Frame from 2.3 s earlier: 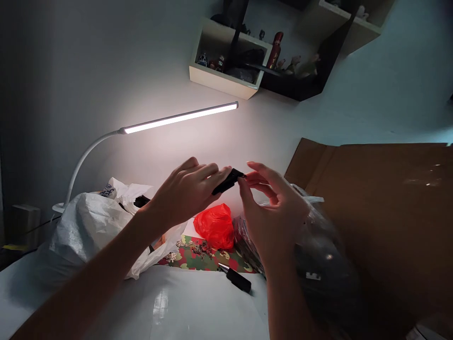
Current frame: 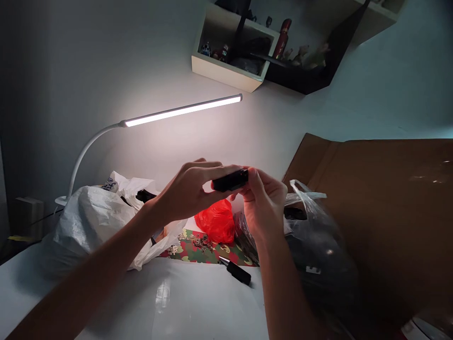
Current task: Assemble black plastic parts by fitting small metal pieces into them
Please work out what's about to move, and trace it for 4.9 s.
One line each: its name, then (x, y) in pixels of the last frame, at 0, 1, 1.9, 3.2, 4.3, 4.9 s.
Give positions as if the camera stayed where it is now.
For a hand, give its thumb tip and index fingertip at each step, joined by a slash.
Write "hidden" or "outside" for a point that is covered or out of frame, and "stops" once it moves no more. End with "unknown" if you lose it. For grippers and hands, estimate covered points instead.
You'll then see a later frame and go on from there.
black plastic housing: (230, 180) (229, 174) (223, 174) (222, 186) (214, 191) (215, 186)
left hand: (238, 190)/(250, 173) (244, 170)/(235, 173) (241, 177)/(224, 181) (244, 186)/(230, 185) (231, 189)/(214, 197) (227, 188)/(222, 188)
right hand: (250, 166)/(235, 177) (237, 176)/(241, 162) (232, 181)/(234, 167) (236, 183)/(228, 193) (226, 192)/(229, 207) (228, 187)/(226, 199)

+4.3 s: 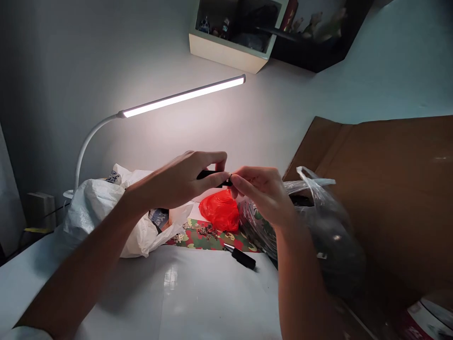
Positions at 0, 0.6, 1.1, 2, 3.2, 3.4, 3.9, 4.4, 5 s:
black plastic housing: (214, 178) (215, 173) (218, 145) (217, 156) (211, 156) (212, 154) (215, 157) (219, 164) (222, 171)
left hand: (232, 174)/(214, 184) (228, 174)/(222, 175) (225, 157)/(219, 154) (228, 151)/(220, 165) (225, 156)/(216, 156) (228, 155)/(219, 154) (227, 157)/(220, 157) (223, 167)/(225, 164) (235, 170)/(221, 183)
right hand: (227, 177)/(230, 194) (229, 172)/(228, 186) (199, 222)/(197, 224) (196, 226)/(198, 221) (228, 166)/(233, 166) (229, 165)/(232, 161) (234, 167)/(240, 157) (236, 166)/(236, 158) (229, 173)/(228, 165)

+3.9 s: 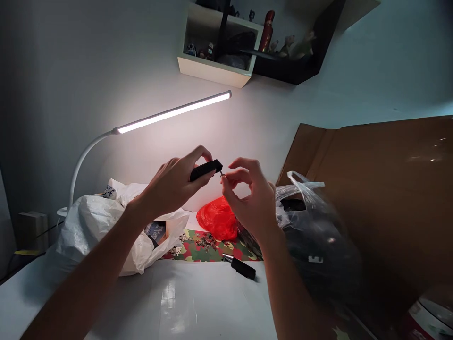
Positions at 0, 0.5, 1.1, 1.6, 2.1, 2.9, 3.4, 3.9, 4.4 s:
black plastic housing: (206, 170) (211, 177) (213, 183) (211, 196) (213, 196) (215, 193) (218, 193) (214, 185) (215, 185)
left hand: (217, 170)/(211, 169) (215, 179)/(216, 176) (225, 182)/(213, 195) (232, 194)/(215, 201) (232, 194)/(222, 203) (237, 207)/(217, 196) (242, 209)/(219, 197) (233, 194)/(218, 190) (232, 195)/(219, 190)
right hand: (225, 179)/(229, 169) (227, 178)/(226, 170) (221, 185)/(219, 177) (217, 192)/(221, 187) (220, 194)/(222, 189) (227, 195)/(228, 198) (234, 198)/(239, 203) (225, 188)/(232, 195) (225, 188)/(233, 195)

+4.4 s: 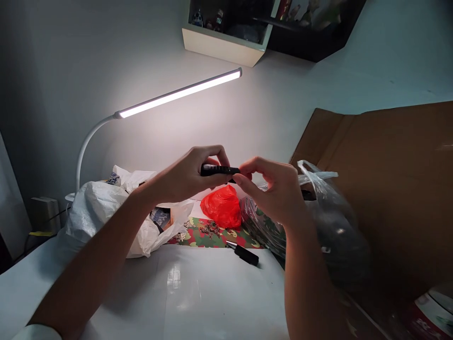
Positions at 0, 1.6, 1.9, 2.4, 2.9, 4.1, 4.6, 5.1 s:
black plastic housing: (246, 255) (246, 255) (246, 255) (244, 252) (241, 224) (175, 166) (177, 171) (178, 177)
flat silvery metal strip: hidden hidden hidden hidden hidden hidden (164, 291) (174, 263)
left hand: (239, 181)/(225, 176) (223, 157)/(221, 169) (222, 154)/(219, 167) (222, 146)/(214, 161) (224, 153)/(219, 167) (215, 149)/(216, 151) (218, 150)/(213, 157) (206, 139)/(211, 156)
right hand: (232, 174)/(240, 182) (264, 186)/(264, 188) (235, 224)/(231, 218) (215, 212)/(217, 210) (235, 221)/(229, 213) (152, 309)/(163, 292) (161, 305)/(166, 304) (168, 292)/(158, 302)

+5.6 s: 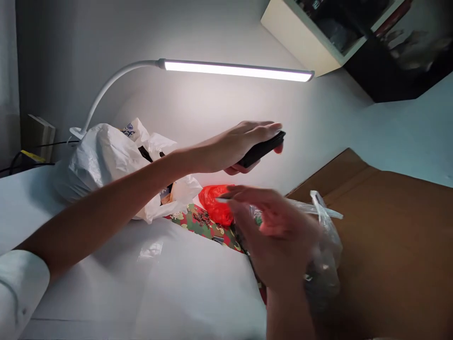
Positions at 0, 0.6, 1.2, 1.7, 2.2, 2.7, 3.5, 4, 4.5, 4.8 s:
black plastic housing: (261, 149) (304, 152) (323, 149) (323, 152) (319, 154) (320, 153) (343, 127) (313, 134) (340, 124) (333, 118)
flat silvery metal strip: (223, 200) (279, 171) (277, 169) (276, 170) (274, 170) (273, 169) (271, 151) (269, 140) (268, 137) (263, 135)
left hand: (292, 124)/(279, 153) (308, 148)/(285, 162) (307, 148)/(277, 163) (307, 150)/(276, 163) (305, 148)/(276, 164) (313, 139)/(290, 164) (316, 130)/(286, 126) (299, 117)/(278, 126) (306, 110)/(274, 128) (286, 111)/(273, 134)
right hand: (229, 200)/(230, 197) (290, 163)/(295, 169) (287, 163)/(290, 168) (285, 164)/(287, 167) (284, 162)/(289, 169) (280, 161)/(292, 167) (223, 185)/(223, 187) (208, 227)/(201, 222) (202, 227)/(200, 223) (201, 212)/(201, 212)

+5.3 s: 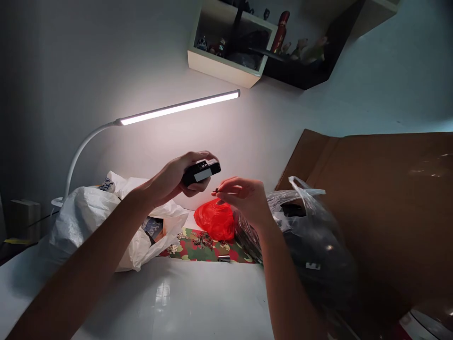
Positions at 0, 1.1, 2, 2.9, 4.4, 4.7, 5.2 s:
black plastic housing: (201, 172) (223, 169) (222, 185) (222, 187) (216, 192) (217, 193) (221, 187)
small metal piece: (215, 192) (233, 176) (239, 173) hidden hidden hidden hidden
left hand: (212, 153)/(217, 169) (232, 172)/(219, 182) (231, 166)/(227, 187) (236, 166)/(227, 187) (234, 177)/(214, 207) (235, 177)/(218, 200) (239, 176)/(230, 193)
right hand: (214, 195)/(220, 192) (233, 182)/(238, 180) (238, 176)/(244, 175) (237, 174)/(241, 172) (224, 196)/(230, 175) (225, 190)/(234, 180) (232, 182)/(230, 172)

